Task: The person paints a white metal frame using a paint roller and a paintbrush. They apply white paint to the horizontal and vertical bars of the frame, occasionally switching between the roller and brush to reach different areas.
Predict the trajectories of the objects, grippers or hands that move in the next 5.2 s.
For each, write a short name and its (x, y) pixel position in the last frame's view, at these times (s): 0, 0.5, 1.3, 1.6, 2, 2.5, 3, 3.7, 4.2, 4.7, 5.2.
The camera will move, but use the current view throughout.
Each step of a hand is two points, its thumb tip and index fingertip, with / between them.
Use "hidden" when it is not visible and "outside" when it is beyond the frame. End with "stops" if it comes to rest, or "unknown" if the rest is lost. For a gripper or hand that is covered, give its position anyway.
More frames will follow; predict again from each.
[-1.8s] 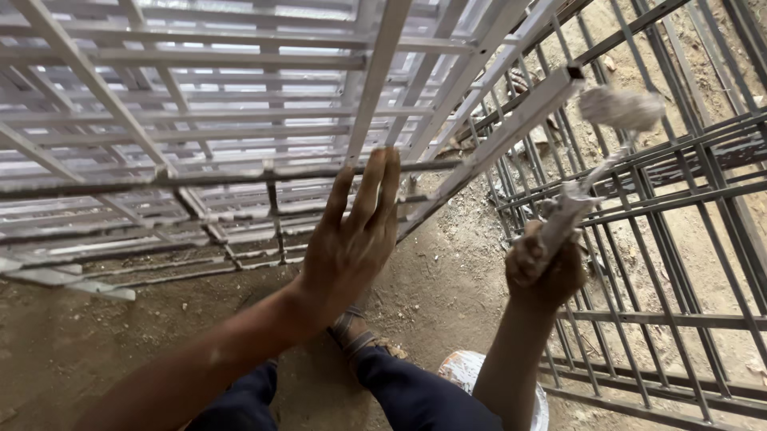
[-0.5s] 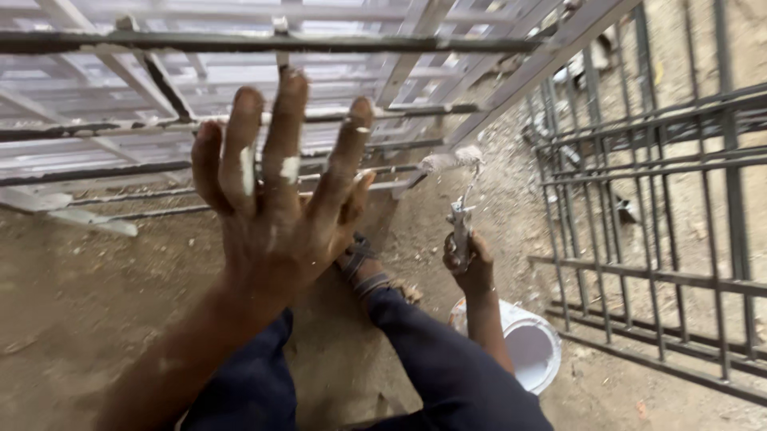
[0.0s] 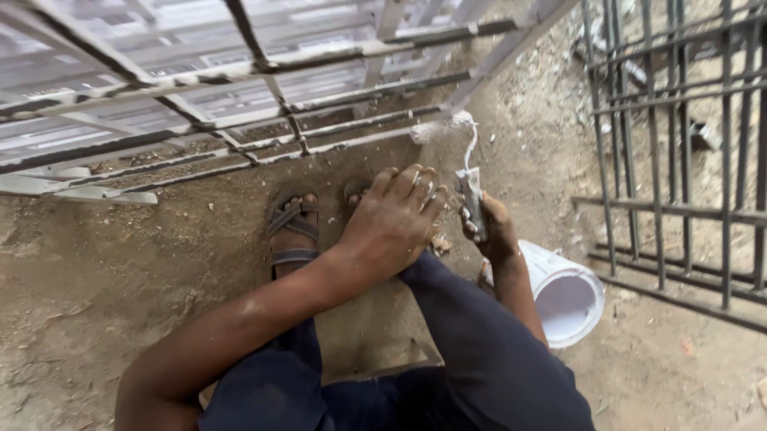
small paint roller: (467, 171) (447, 176) (548, 138) (489, 161) (460, 173) (467, 178) (402, 176) (258, 192) (196, 202) (204, 197) (185, 206)
left hand: (432, 226)/(441, 187) (426, 250)/(431, 210) (417, 268)/(422, 225) (415, 267)/(418, 225) (415, 265)/(414, 224) (413, 271)/(412, 234) (397, 269)/(392, 235) (355, 294)/(353, 264) (337, 295)/(338, 272) (350, 318)/(347, 294) (356, 317)/(351, 297)
right hand: (486, 193)/(467, 196) (465, 194)/(453, 202) (569, 169)/(528, 159) (501, 188)/(478, 188) (477, 194)/(462, 199) (476, 207)/(482, 200) (416, 198)/(421, 187) (280, 207)/(289, 192) (229, 221)/(241, 204) (252, 197)/(252, 188) (240, 209)/(228, 198)

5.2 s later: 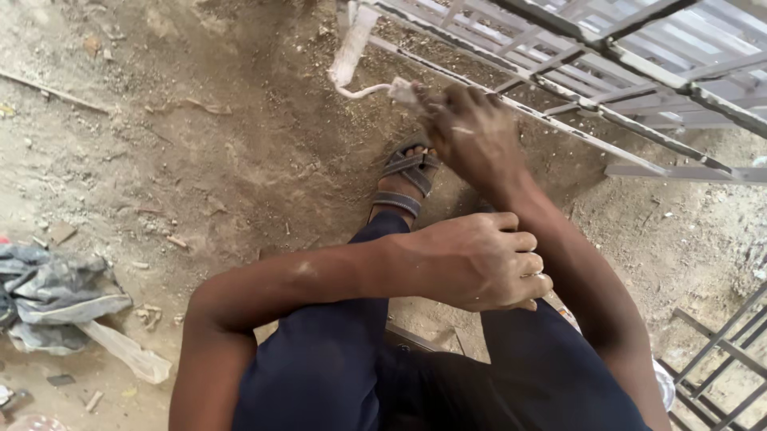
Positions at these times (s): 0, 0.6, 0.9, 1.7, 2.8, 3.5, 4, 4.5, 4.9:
small paint roller: (389, 87) (471, 139) (495, 159) (513, 176) (474, 150) (534, 169) (526, 178) (553, 193) (576, 181)
left hand: (530, 308)/(526, 284) (530, 299)/(545, 277) (527, 296)/(536, 273) (515, 296)/(529, 271) (522, 297)/(529, 280) (504, 310)/(516, 283) (497, 309)/(523, 277) (497, 316)/(517, 273) (497, 313)/(513, 269)
right hand: (434, 124)/(430, 106) (497, 180)/(503, 152) (519, 193)/(524, 171) (541, 209)/(547, 189) (461, 173)/(457, 154) (519, 199)/(513, 180) (515, 211)/(508, 194) (536, 220)/(529, 200) (571, 212)/(557, 197)

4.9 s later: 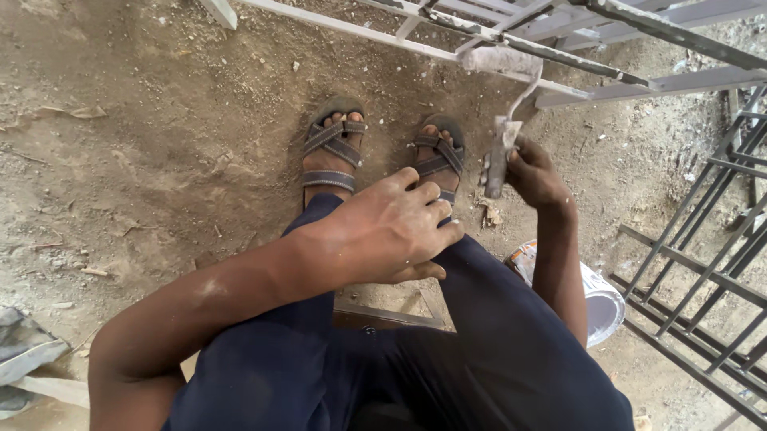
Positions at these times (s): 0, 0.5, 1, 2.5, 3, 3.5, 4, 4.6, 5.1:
small paint roller: (509, 120) (529, 147) (595, 151) (505, 130) (488, 126) (464, 122) (513, 123) (608, 142) (644, 178)
left hand: (441, 278)/(451, 229) (436, 269)/(448, 226) (429, 263)/(443, 216) (429, 250)/(443, 224) (423, 240)/(446, 229) (432, 253)/(445, 228) (429, 253)/(439, 219) (423, 248)/(445, 218) (427, 255)/(442, 215)
right hand: (509, 153)/(494, 139) (540, 175)/(520, 163) (620, 178)/(602, 167) (523, 173)/(543, 145) (488, 155)/(469, 146) (464, 147)/(445, 135) (514, 152)/(506, 148) (626, 173)/(615, 174) (665, 210)/(666, 208)

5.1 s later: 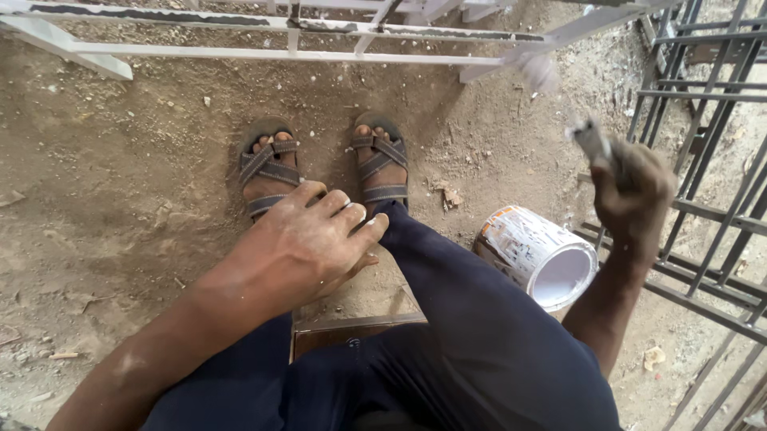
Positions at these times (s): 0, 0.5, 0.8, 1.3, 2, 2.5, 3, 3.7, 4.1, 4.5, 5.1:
small paint roller: (578, 127) (551, 107) (513, 98) (443, 105) (519, 118) (423, 86) (454, 101) (410, 82) (440, 84) (373, 73) (437, 95)
left hand: (374, 259)/(381, 215) (368, 251)/(383, 214) (364, 252)/(383, 215) (382, 260)/(387, 219) (380, 262)/(385, 223) (380, 261)/(384, 222) (383, 259)/(386, 221) (379, 256)/(381, 221) (382, 253)/(389, 215) (388, 251)/(388, 218) (384, 247)/(390, 211)
right hand: (603, 153)/(605, 151) (585, 118)/(593, 104) (549, 114)/(557, 94) (482, 140)/(494, 124) (523, 156)/(525, 142) (423, 114)/(404, 107) (448, 131)/(426, 121) (408, 106)/(387, 94) (454, 113)/(443, 120) (410, 110)/(406, 99) (462, 131)/(437, 117)

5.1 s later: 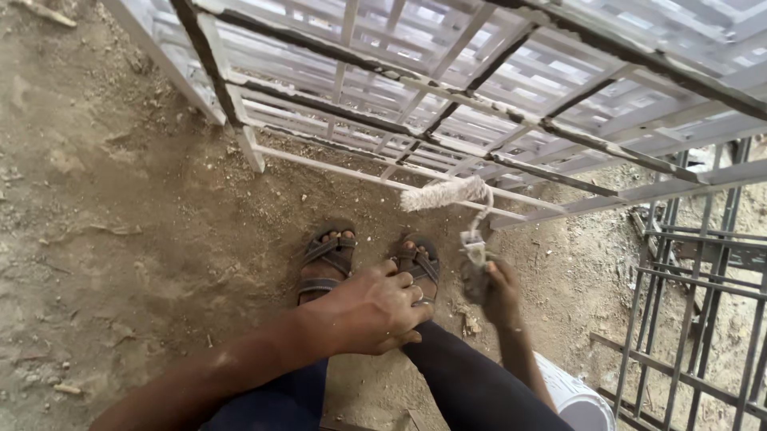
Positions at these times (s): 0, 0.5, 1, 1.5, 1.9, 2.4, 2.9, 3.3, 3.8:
small paint roller: (473, 232) (417, 211) (417, 211) (414, 202) (408, 191) (431, 209) (394, 181) (300, 169) (323, 165)
left hand: (415, 341)/(425, 311) (413, 350)/(430, 316) (421, 358)/(432, 326) (416, 351)/(431, 317) (410, 342)/(424, 308) (419, 343)/(431, 309) (431, 342)/(450, 309) (432, 324)/(435, 295) (393, 291)/(390, 263)
right hand: (491, 263)/(470, 248) (411, 243)/(397, 233) (408, 237)/(399, 225) (404, 228)/(394, 222) (396, 215)/(385, 205) (442, 236)/(438, 223) (437, 206)/(425, 180) (358, 187)/(341, 164) (382, 186)/(359, 164)

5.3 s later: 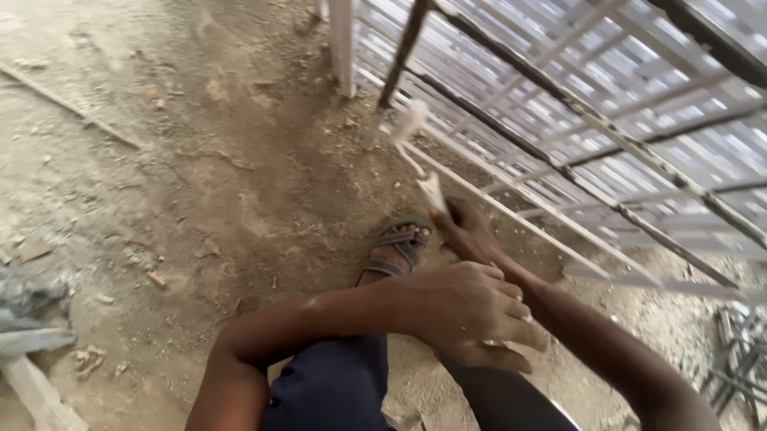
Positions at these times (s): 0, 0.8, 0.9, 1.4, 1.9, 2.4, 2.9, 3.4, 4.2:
small paint roller: (423, 176) (499, 241) (498, 243) (515, 247) (506, 258) (472, 252) (410, 171) (415, 152) (457, 155)
left hand: (517, 374)/(538, 346) (501, 364)/(508, 337) (500, 362)/(506, 335) (499, 361)/(504, 335) (506, 367)/(514, 339) (513, 375)/(524, 351) (517, 385)/(532, 360) (509, 387)/(522, 362) (501, 385)/(505, 357)
right hand: (436, 214)/(440, 214) (518, 274)/(516, 289) (517, 276)/(512, 283) (538, 290)/(510, 299) (538, 297)/(513, 307) (505, 281)/(490, 273) (424, 197)/(428, 204) (429, 174)/(440, 195) (478, 182)/(496, 206)

